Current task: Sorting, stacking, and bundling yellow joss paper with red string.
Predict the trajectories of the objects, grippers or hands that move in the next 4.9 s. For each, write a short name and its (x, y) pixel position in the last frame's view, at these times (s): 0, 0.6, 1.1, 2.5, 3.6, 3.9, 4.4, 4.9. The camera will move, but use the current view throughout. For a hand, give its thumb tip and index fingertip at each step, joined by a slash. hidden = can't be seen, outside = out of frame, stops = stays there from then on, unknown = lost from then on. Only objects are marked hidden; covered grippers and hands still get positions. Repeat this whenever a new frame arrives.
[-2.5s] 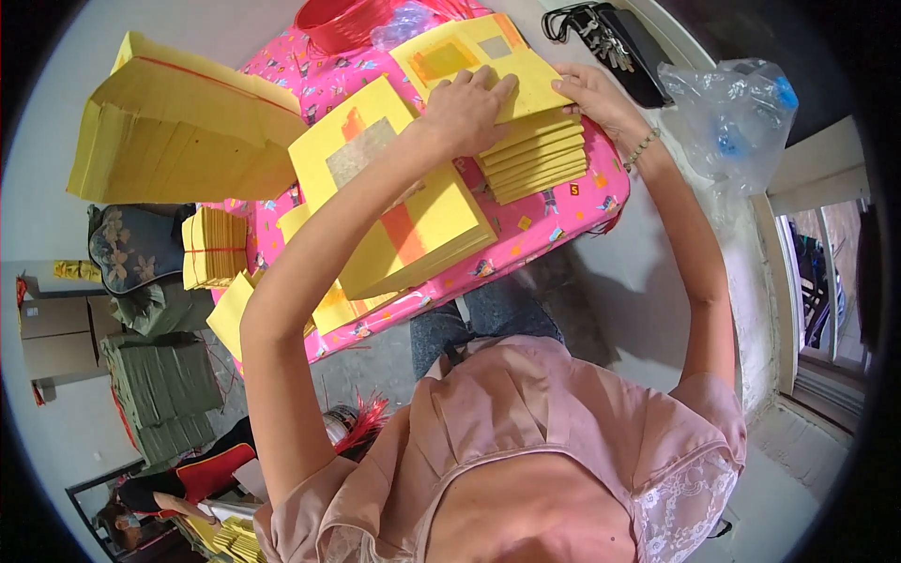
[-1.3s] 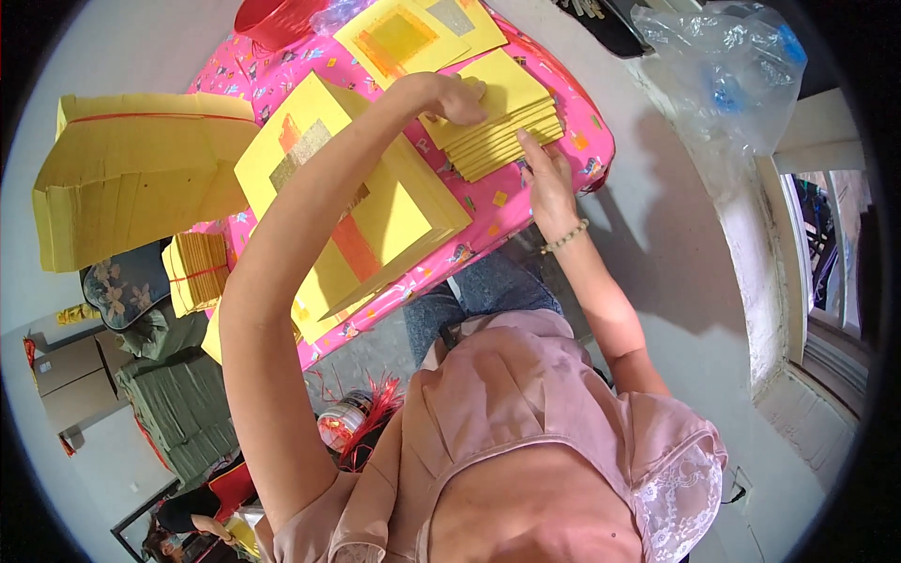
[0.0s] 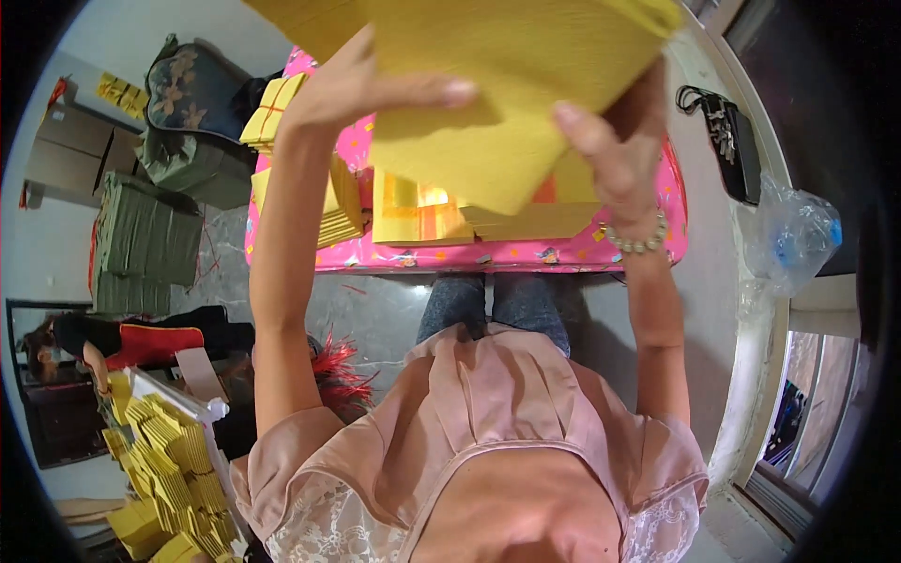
stack of folded yellow joss paper: (507, 91) (386, 159) (402, 167) (315, 186) stops
left hand: (471, 101)/(454, 46) (393, 212)/(382, 177) (404, 216)/(379, 160) (300, 229)/(291, 215) (352, 239)/(337, 226) (343, 244)/(326, 231) (322, 217)/(301, 200) (295, 232)/(271, 241)
right hand: (559, 106)/(593, 22) (385, 193)/(431, 123) (391, 209)/(436, 140) (285, 167)/(309, 124) (291, 181)/(307, 183) (289, 186)/(307, 186) (291, 192)/(308, 185) (287, 185)/(307, 186)

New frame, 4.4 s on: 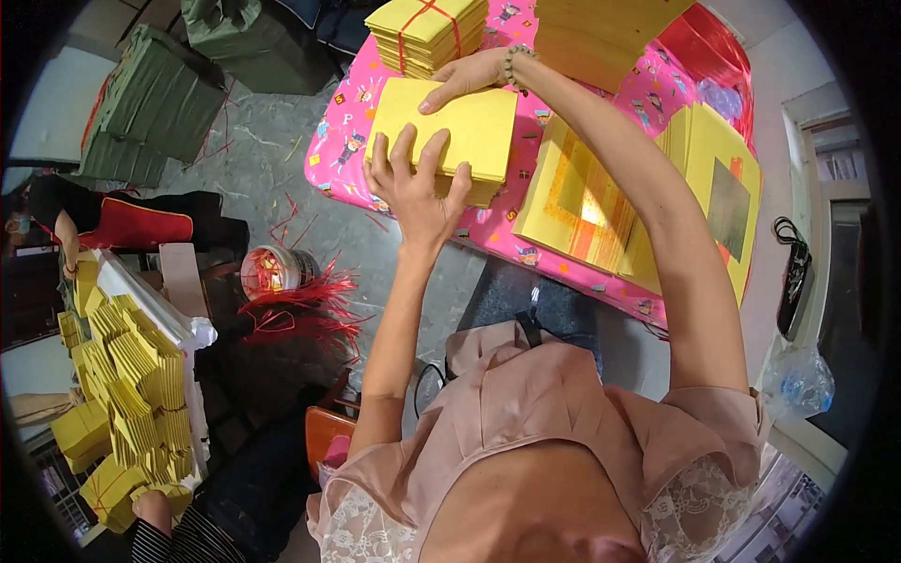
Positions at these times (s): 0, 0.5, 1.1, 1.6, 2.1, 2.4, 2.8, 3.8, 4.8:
stack of folded yellow joss paper: (446, 129) (446, 127) (436, 138) (422, 132) (415, 128) (415, 127) (414, 130) (438, 105) (457, 124)
stack of folded yellow joss paper: (476, 191) (476, 191) (466, 189) (519, 169) (532, 190) (537, 179) (536, 176) (478, 213) hidden
red string: hidden hidden hidden hidden hidden (740, 241) (746, 241) (297, 46) (400, 186)
left hand: (460, 167)/(442, 134) (419, 171)/(367, 163) (392, 166)/(376, 157) (420, 140)/(385, 98) (415, 144)/(410, 111) (415, 145)/(411, 111) (411, 145)/(406, 112) (437, 143)/(425, 105) (459, 122)/(397, 61)
right hand: (421, 115)/(427, 110) (422, 104)/(428, 112) (418, 117)/(424, 125) (400, 120)/(422, 129) (725, 89)/(721, 97) (753, 235)/(751, 239) (768, 231)/(762, 239) (279, 91)/(290, 95) (405, 178)/(410, 191)

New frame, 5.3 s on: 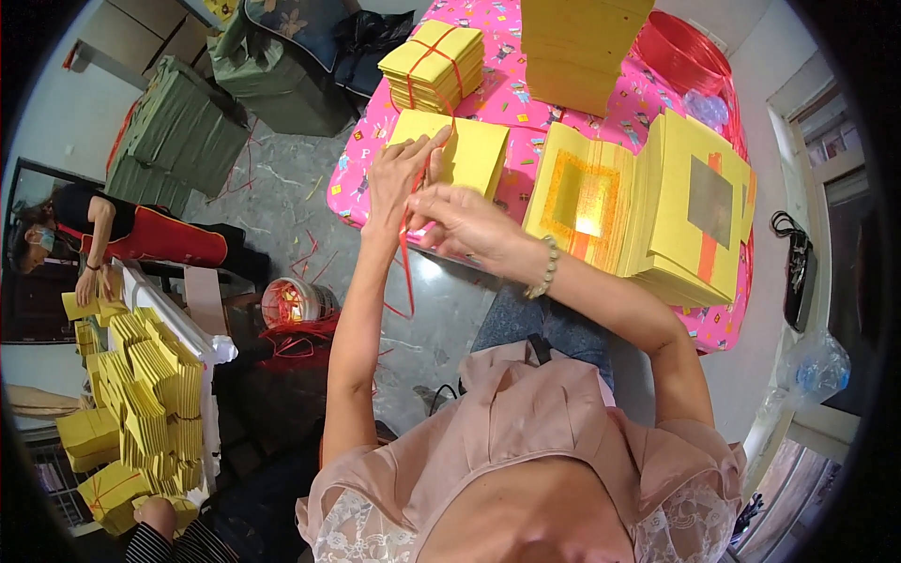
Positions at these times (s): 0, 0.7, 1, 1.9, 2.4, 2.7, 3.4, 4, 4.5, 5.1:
stack of folded yellow joss paper: (458, 155) (449, 161) (455, 160) (446, 160) (446, 165) (446, 165) (446, 165) (442, 169) (415, 180) (404, 152)
red string: (414, 200) (415, 184) (424, 182) (434, 161) (429, 179) (425, 187) (426, 194) (420, 188) (415, 183) (389, 228)
left hand: (438, 153)/(446, 129) (434, 163)/(444, 140) (434, 170)/(443, 146) (423, 184)/(394, 180) (414, 200)/(426, 207) (401, 216)/(415, 209) (407, 232)/(435, 228) (414, 228)/(429, 222) (380, 191)/(388, 183) (378, 176)/(380, 171)
right hand: (411, 194)/(411, 205) (435, 108)/(450, 119) (444, 110)/(457, 118) (451, 122)/(458, 131) (451, 125)/(458, 133) (452, 125)/(457, 132) (452, 145)/(452, 151) (445, 145)/(440, 155) (423, 122)/(434, 129) (409, 95)/(416, 103)

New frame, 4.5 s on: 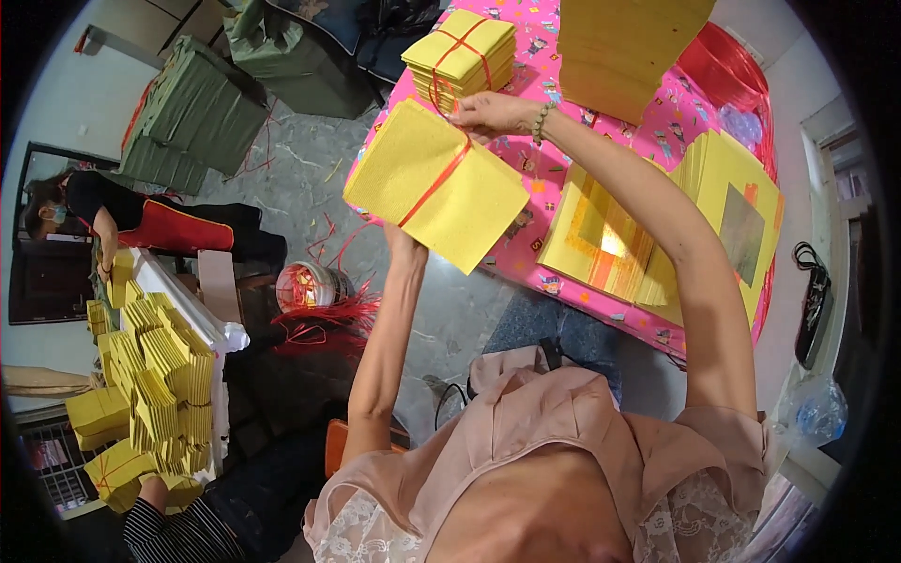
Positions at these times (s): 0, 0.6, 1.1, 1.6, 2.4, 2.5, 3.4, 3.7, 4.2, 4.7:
stack of folded yellow joss paper: (436, 183) (426, 159) (462, 184) (462, 184) (472, 188) (472, 188) (465, 179) (466, 178) (455, 176) (453, 172)
stack of folded yellow joss paper: (463, 223) (467, 224) (477, 236) hidden hidden hidden hidden hidden hidden hidden
red string: (436, 183) (407, 235) (442, 142) (378, 175) (441, 180) (441, 181) (448, 168) (452, 172) (447, 172) (444, 167)
left hand: (399, 189)/(408, 180) (397, 182)/(399, 176) (421, 178)/(431, 183) (455, 161)/(447, 153) (451, 147)/(445, 152) (451, 149)/(444, 152) (438, 179)/(438, 178) (434, 177)/(435, 176) (384, 135)/(391, 137) (402, 151)/(409, 157)
right hand: (447, 119)/(459, 127) (433, 92)/(440, 101) (444, 104)/(455, 114) (407, 181)/(414, 169) (437, 132)/(453, 132) (437, 131)/(454, 132) (485, 126)/(501, 129) (532, 162)/(541, 170) (523, 189)/(527, 202) (515, 192)/(504, 208)

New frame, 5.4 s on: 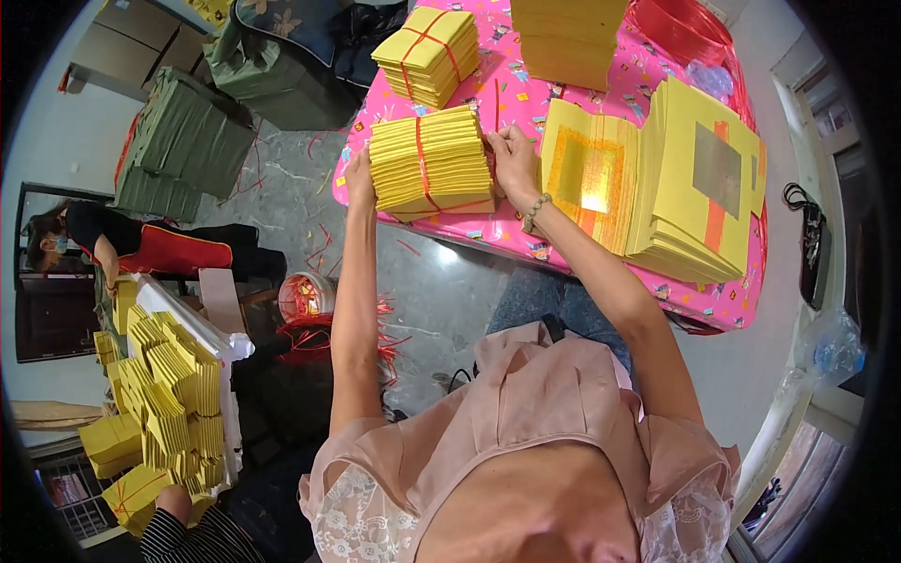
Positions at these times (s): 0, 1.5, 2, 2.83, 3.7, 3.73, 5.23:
stack of folded yellow joss paper: (431, 158) (424, 164) (430, 168) (435, 169) (435, 162) (434, 162) (471, 151)
red string: (422, 162) (480, 131) (475, 133) (488, 144) (480, 145) (478, 145) (455, 112)
left hand: (357, 146)/(372, 143) (476, 147)/(482, 131) (483, 140)/(479, 121) (485, 143)/(489, 125) (472, 135)/(471, 120) (471, 137)/(472, 122) (449, 123)/(444, 127)
right hand: (487, 130)/(491, 142) (486, 118)/(492, 116) (477, 128)/(474, 142) (489, 132)/(478, 133) (491, 152)/(491, 148) (491, 152)/(491, 148) (451, 84)/(465, 85)

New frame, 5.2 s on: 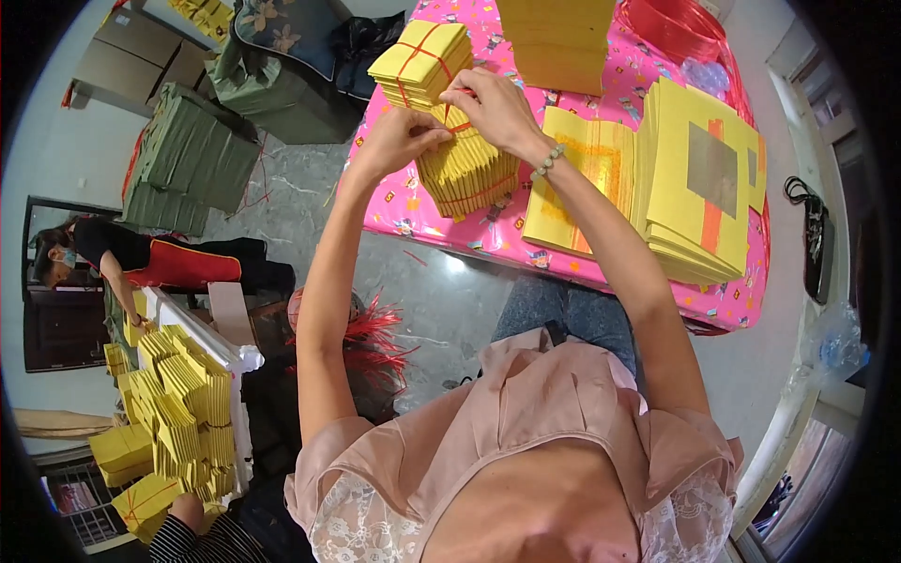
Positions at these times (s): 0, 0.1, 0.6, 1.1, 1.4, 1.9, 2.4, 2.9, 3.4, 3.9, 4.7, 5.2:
stack of folded yellow joss paper: (467, 162) (464, 166) (452, 154) (454, 157) (459, 158) (466, 161) (459, 153) (463, 147) (462, 152) (458, 154) (457, 147) (458, 146)
left hand: (445, 135)/(440, 138) (443, 131)/(437, 137) (429, 125)/(439, 127) (435, 128)/(438, 129) (437, 128)/(438, 132) (429, 136)/(427, 131) (418, 141)/(416, 135) (419, 136)/(397, 119) (421, 138)/(407, 119) (426, 167)/(400, 138) (423, 151)/(401, 119) (416, 168)/(400, 125)
right hand: (445, 97)/(459, 96) (437, 106)/(450, 105) (446, 139)/(446, 135) (452, 142)/(449, 136) (450, 117)/(458, 111) (454, 115)/(462, 111) (471, 106)/(482, 103) (473, 109)/(485, 88) (480, 110)/(495, 89) (475, 129)/(491, 108) (437, 193)/(430, 163) (434, 192)/(419, 162)

